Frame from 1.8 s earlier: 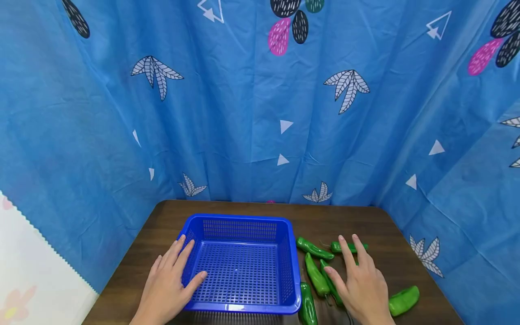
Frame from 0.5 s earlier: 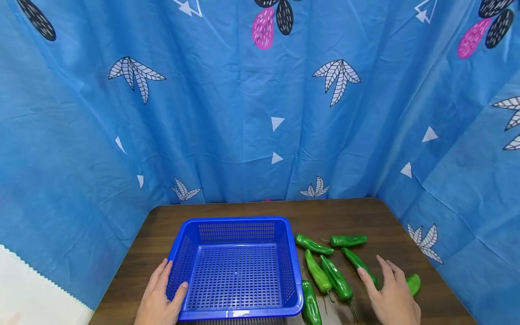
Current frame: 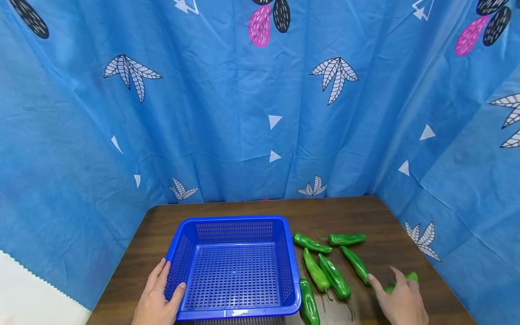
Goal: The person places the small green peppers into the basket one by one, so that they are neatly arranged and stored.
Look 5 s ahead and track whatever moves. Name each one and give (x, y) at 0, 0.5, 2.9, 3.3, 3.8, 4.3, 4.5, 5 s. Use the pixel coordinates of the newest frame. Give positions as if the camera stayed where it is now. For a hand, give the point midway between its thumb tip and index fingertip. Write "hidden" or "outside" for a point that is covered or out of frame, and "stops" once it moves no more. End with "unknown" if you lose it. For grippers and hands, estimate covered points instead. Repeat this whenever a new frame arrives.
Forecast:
light green pepper: (404, 283) (404, 283) (404, 281) (400, 271) (390, 255) (354, 236) (334, 228) (290, 218)
right hand: (384, 275) (392, 284) (401, 279) (398, 272) (387, 256) (350, 237) (331, 231) (289, 223)

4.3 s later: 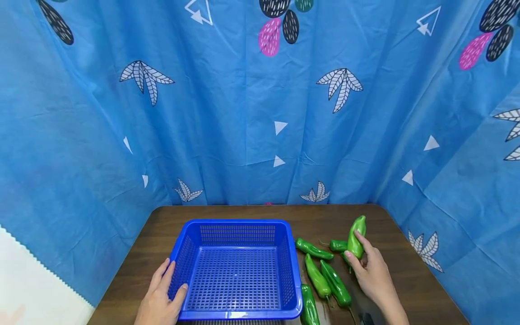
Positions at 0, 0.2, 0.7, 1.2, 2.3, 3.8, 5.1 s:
light green pepper: (356, 238) (337, 230) (297, 217) (264, 215) (217, 236) (218, 254) (220, 254)
right hand: (352, 242) (333, 236) (292, 226) (260, 225) (214, 247) (216, 265) (217, 241)

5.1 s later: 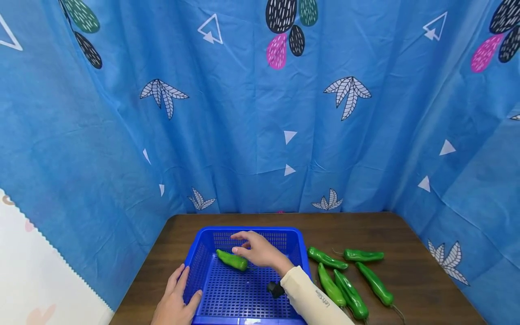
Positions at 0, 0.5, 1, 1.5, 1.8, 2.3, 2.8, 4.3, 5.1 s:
right hand: (230, 247) (258, 217) (278, 222) (295, 225) (309, 227) (331, 232) (346, 237) (383, 267) (388, 277)

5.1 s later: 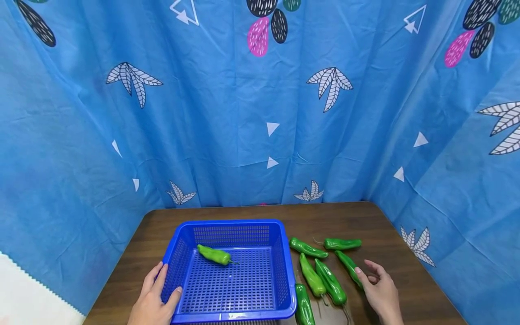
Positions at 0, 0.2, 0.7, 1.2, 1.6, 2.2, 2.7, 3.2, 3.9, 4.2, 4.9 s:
dark green pepper: (350, 268) (350, 268) (350, 268) (350, 268) (350, 268) (350, 272) (350, 273) (349, 270) (342, 260) (335, 252) (321, 239)
right hand: (364, 266) (363, 266) (359, 270) (356, 273) (355, 275) (357, 278) (358, 277) (357, 275) (347, 264) (343, 258) (328, 245)

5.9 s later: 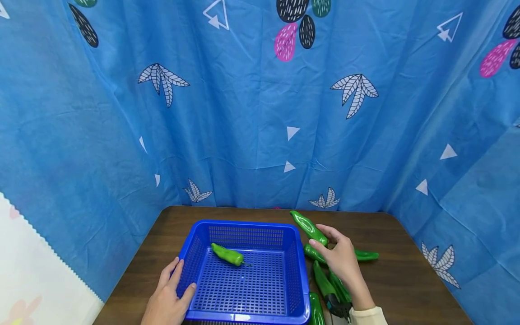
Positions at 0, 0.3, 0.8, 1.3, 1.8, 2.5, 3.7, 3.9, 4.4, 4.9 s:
dark green pepper: (309, 227) (301, 225) (284, 225) (268, 225) (256, 228) (237, 233) (228, 244) (228, 246) stops
right hand: (313, 235) (304, 232) (288, 232) (272, 232) (259, 233) (239, 238) (230, 249) stops

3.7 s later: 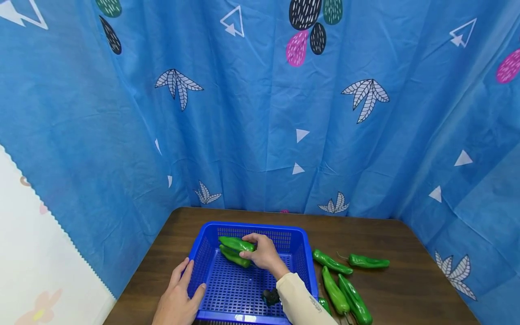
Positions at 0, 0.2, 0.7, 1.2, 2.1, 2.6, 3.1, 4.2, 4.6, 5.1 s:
right hand: (239, 250) (239, 252) (238, 251) (238, 253) (237, 251) (237, 252) (238, 251) (247, 234) (253, 229) (264, 222)

